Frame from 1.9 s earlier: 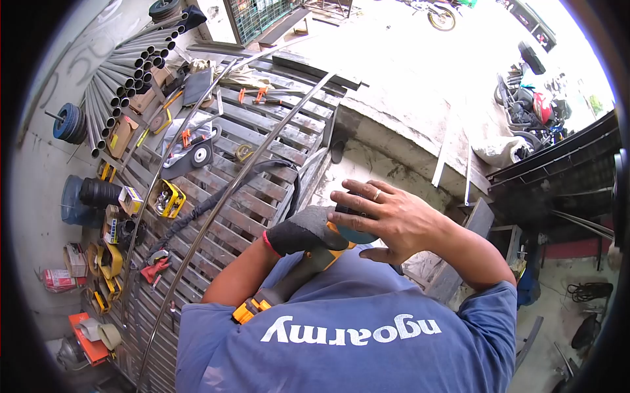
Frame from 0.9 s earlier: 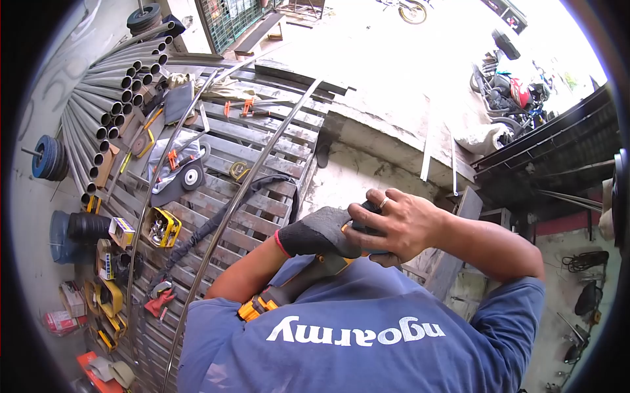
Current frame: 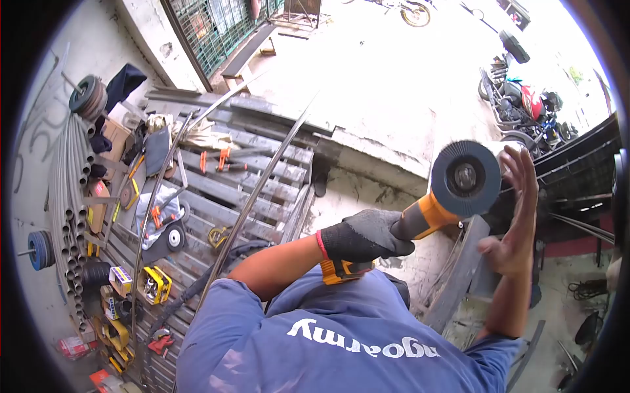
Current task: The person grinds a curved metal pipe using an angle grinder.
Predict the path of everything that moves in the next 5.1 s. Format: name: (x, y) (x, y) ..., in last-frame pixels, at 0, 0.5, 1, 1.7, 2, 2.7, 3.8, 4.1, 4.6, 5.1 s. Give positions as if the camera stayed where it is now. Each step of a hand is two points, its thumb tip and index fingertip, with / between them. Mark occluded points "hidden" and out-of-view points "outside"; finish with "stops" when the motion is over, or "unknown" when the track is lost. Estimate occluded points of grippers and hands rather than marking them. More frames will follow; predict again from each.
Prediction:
yellow and gray cordless angle grinder: (418, 218) (473, 104) (422, 45) (367, 43) (361, 54) (340, 70) (333, 77) (328, 76) stops
curved steel pipe with elbow end: (244, 214) (244, 214) (329, 75) (305, 83) (299, 84) (304, 73) (296, 84) stops
left hand: (410, 250)/(406, 237) (443, 123)/(444, 118) (335, 66)/(318, 66) (309, 79)/(303, 86) (304, 81)/(303, 88) (307, 69)/(309, 78) (299, 87)/(300, 84) (299, 82)/(299, 81) (295, 87)/(295, 85) (297, 88)/(299, 83)
right hand: (471, 235)/(504, 156) (486, 102)/(463, 97) (435, 40)/(416, 45) (376, 38)/(367, 51) (373, 48)/(354, 62) (343, 74)/(343, 68) (337, 80)/(338, 76) (333, 79)/(333, 75) stops

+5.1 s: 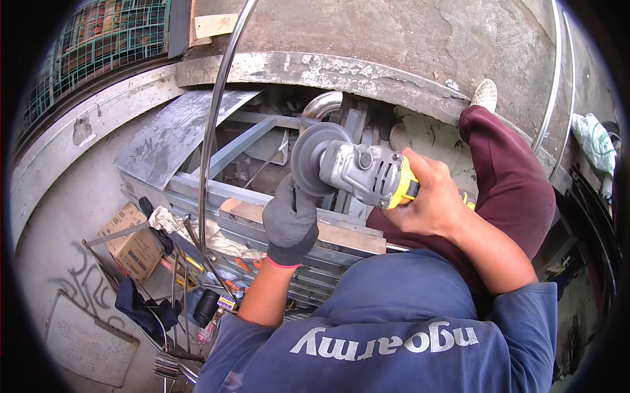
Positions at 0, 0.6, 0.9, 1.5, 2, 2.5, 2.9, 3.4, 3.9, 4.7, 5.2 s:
yellow and gray cordless angle grinder: (372, 176) (373, 175) (375, 174) (375, 176) (375, 175) (376, 177) (377, 175) (376, 177) (377, 179) (377, 175) (395, 195)
left hand: (308, 192)/(308, 176) (308, 196)/(308, 176) (309, 193)/(308, 174) (312, 186)/(302, 172) (311, 187)/(302, 170) (311, 188)/(302, 170) (317, 187)/(300, 167) (312, 188)/(299, 167) (314, 190)/(297, 166) (314, 189)/(302, 166) (325, 194)/(308, 179)
right hand: (388, 203)/(390, 170) (387, 202)/(391, 169) (390, 202)/(392, 168) (390, 204)/(392, 168) (390, 203)/(395, 168) (391, 203)/(396, 168) (392, 203)/(397, 167) (392, 203)/(396, 168) (393, 205)/(399, 172) (391, 204)/(395, 169) (404, 217)/(409, 185)

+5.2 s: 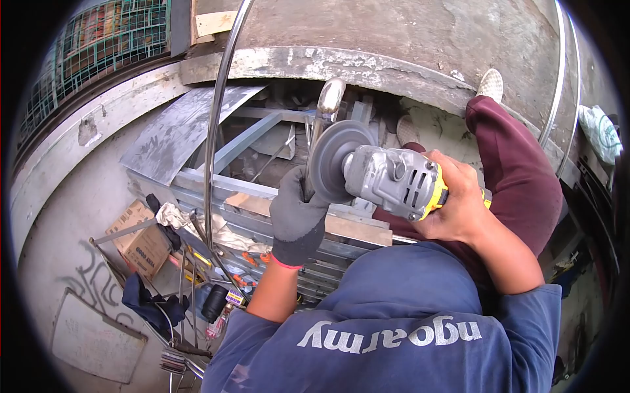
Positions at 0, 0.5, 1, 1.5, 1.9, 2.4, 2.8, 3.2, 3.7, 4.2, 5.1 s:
yellow and gray cordless angle grinder: (399, 184) (408, 188) (377, 194) (374, 188) (376, 185) (372, 191) (375, 187) (375, 187) (375, 188) (372, 194) (372, 194)
curved steel pipe with elbow end: (307, 195) (304, 205) (298, 223) stops
left hand: (328, 185)/(311, 170) (314, 168)/(326, 163) (296, 181)/(317, 187) (298, 178)/(320, 185) (300, 178)/(319, 183) (303, 177)/(319, 182) (307, 181)/(319, 182) (310, 181)/(319, 181) (312, 181)/(318, 179) (313, 183)/(314, 175) (317, 185)/(310, 171)
right hand: (409, 206)/(413, 172) (415, 208)/(423, 175) (389, 219)/(392, 188) (385, 212)/(389, 181) stops

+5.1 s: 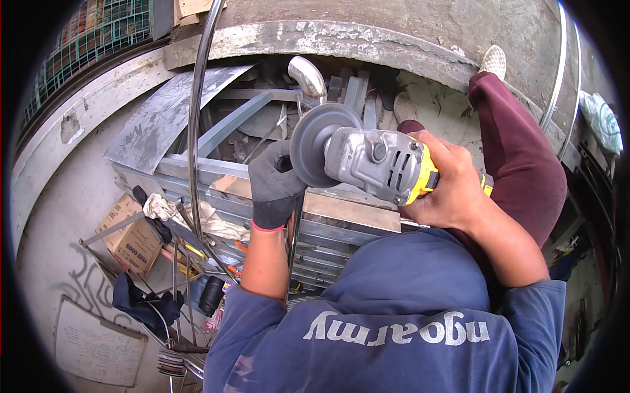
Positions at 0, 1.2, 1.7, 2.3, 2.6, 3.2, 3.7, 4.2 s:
left hand: (315, 159)/(306, 143) (322, 163)/(303, 144) (316, 158)/(312, 138) (302, 153)/(316, 146) stops

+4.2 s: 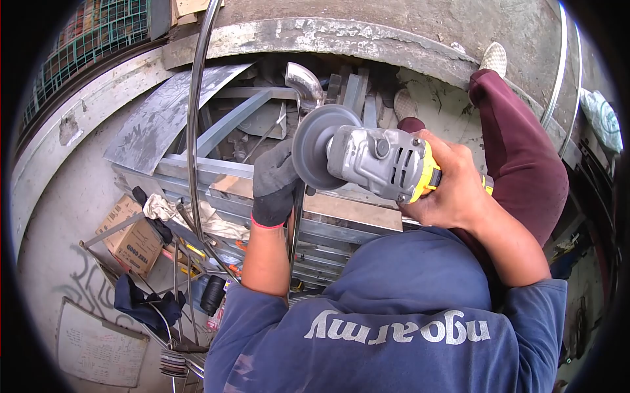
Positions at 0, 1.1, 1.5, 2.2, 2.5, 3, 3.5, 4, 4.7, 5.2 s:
left hand: (301, 151)/(314, 146) (310, 156)/(312, 138) (313, 157)/(311, 141) (321, 163)/(309, 140) (323, 167)/(309, 145) (317, 161)/(310, 142) (310, 158)/(311, 142) (315, 161)/(310, 144) (312, 162)/(311, 144) (304, 156)/(311, 142)

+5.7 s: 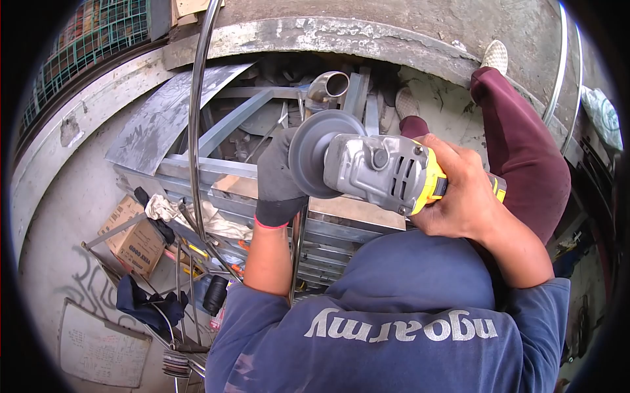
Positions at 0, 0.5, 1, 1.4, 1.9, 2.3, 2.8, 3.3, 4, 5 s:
left hand: (336, 168)/(314, 135) (301, 158)/(313, 134) (300, 158)/(313, 134) (305, 161)/(316, 144) (293, 157)/(315, 142) (286, 156)/(312, 141) (292, 152)/(313, 142) (302, 156)/(316, 140) (306, 153)/(315, 139) (309, 157)/(311, 141)

